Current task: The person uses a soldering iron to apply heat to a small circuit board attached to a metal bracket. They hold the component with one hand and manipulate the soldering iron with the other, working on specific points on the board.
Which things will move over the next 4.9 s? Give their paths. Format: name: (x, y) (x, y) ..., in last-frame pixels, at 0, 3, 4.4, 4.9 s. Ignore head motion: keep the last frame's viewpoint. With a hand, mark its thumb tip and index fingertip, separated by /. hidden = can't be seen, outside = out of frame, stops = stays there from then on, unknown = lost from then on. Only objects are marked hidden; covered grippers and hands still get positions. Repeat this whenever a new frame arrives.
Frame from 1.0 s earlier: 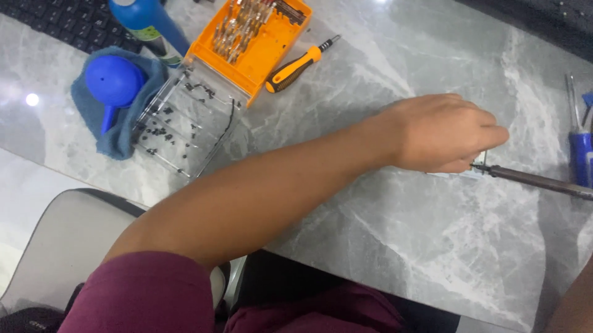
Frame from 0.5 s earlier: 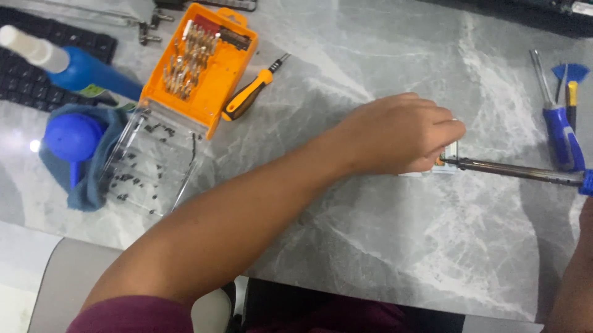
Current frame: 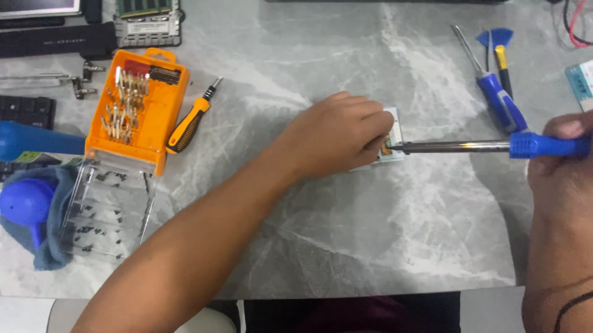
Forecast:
blue-handled soldering iron: (512, 146) hidden (539, 158) (509, 151)
left hand: (377, 136)/(368, 140) (365, 132)/(363, 144) (364, 128)/(360, 142) (368, 124)/(365, 140)

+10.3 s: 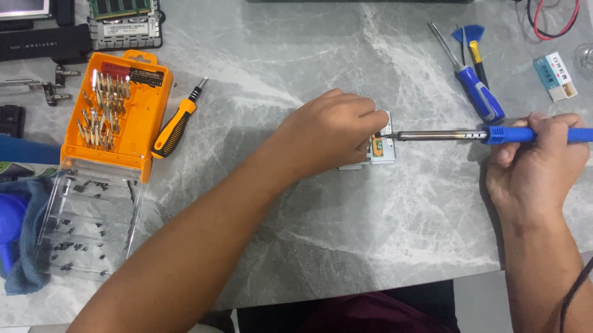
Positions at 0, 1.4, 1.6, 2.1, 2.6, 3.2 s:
blue-handled soldering iron: (489, 135) (485, 138) (485, 139) (491, 136) (504, 134) (540, 131)
metal bracket with small circuit board: (376, 145) (376, 146) (376, 146) (376, 145) (376, 144) (398, 150)
left hand: (355, 128)/(357, 138) (353, 127)/(357, 138) (355, 130)/(357, 138) (353, 128)/(358, 139) (359, 124)/(357, 138) (395, 130)/(387, 129)
right hand: (534, 117)/(550, 136) (529, 117)/(551, 141) (528, 118)/(550, 141) (533, 115)/(550, 140) (547, 115)/(552, 142) (592, 123)/outside

